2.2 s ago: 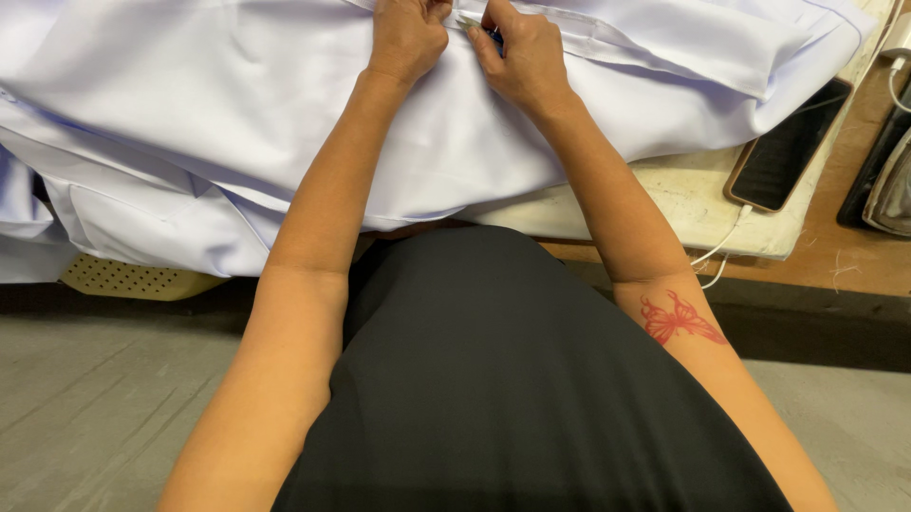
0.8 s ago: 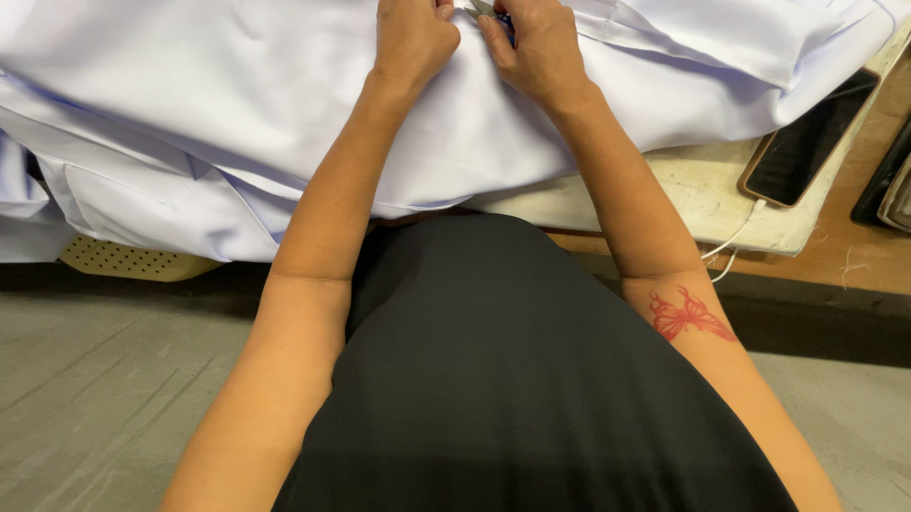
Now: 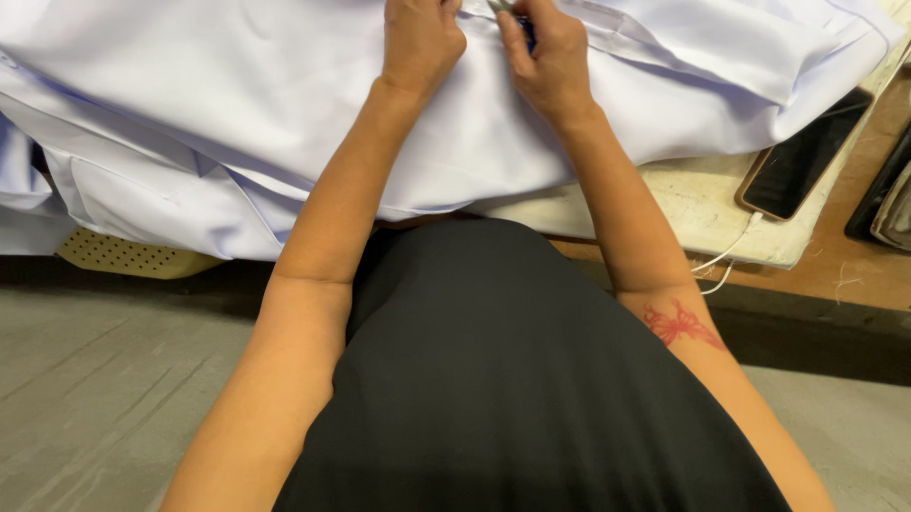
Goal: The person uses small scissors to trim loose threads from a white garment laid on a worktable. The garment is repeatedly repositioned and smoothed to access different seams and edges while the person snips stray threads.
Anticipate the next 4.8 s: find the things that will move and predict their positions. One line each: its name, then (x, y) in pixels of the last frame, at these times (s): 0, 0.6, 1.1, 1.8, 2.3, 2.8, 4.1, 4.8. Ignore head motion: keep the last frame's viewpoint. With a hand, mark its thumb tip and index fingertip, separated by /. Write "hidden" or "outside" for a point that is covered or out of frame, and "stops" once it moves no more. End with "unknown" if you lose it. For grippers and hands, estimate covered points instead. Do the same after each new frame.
blue-handled thread snips: (517, 20) (586, 118) (362, 107) (237, 62) (224, 75) (220, 78) (221, 47) (194, 54)
white garment: (458, 100) (391, 99) (308, 51) (289, 68) (278, 41) (263, 39) (226, 15) (208, 14)
left hand: outside/(455, 2) (342, 60)/(336, 97) outside outside/(198, 10) outside/(190, 20) outside/(181, 20) (148, 10)/(152, 33) outside/(133, 17)
right hand: (504, 13)/(514, 12) (556, 117)/(577, 92) (347, 125)/(351, 105) (241, 17)/(222, 70) (218, 35)/(215, 82) (214, 36)/(211, 87) outside/(207, 53) (185, 60)/(204, 56)

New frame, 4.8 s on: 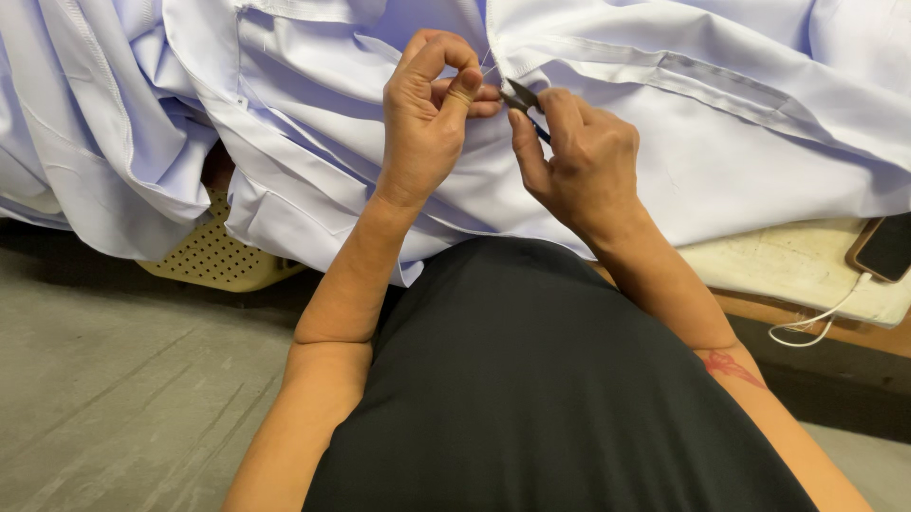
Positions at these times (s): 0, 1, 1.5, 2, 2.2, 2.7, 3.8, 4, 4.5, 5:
blue-handled thread snips: (527, 108) (539, 80) (596, 30) (521, 45) (515, 41) (579, 30) (575, 142) (576, 143) (586, 160) (542, 141)
white garment: (548, 78) (534, 91) (538, 95) (496, 106) (495, 105) (526, 91) (532, 157) (533, 164) (529, 164) (512, 171)
left hand: (479, 65)/(480, 77) (507, 75)/(507, 90) (536, 37)/outside (462, 21)/(457, 25) (462, 14)/(457, 16) (503, 38)/outside (516, 151)/(520, 92) (523, 155)/(525, 99) (512, 108)/(509, 119) (490, 98)/(490, 116)
right hand: (514, 112)/(538, 110) (524, 73)/(537, 88) (577, 24)/(580, 38) (507, 46)/(521, 36) (500, 44)/(517, 37) (529, 30)/(551, 7) (545, 142)/(571, 156) (544, 143)/(569, 156) (543, 167)/(569, 166) (512, 143)/(547, 148)

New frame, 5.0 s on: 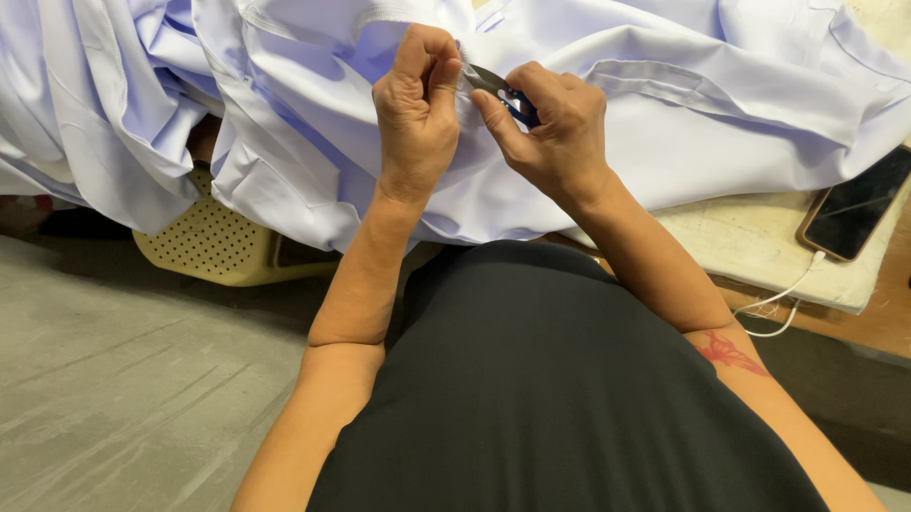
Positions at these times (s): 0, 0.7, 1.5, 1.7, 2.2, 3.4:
blue-handled thread snips: (505, 95) (502, 94) (503, 86) (504, 87) (518, 72) (519, 96)
white garment: (477, 125) (464, 122) (470, 125) (471, 127) (481, 123) (496, 146)
left hand: (456, 50)/(455, 66) (438, 40)/(436, 54) (453, 55)/outside (452, 54)/outside (457, 74)/(437, 45) (479, 103)/(481, 107)
right hand: (476, 95)/(510, 103) (470, 96)/(507, 102) (475, 87)/(509, 96) (474, 79)/(507, 91) (490, 73)/(503, 81) (496, 98)/(526, 97)

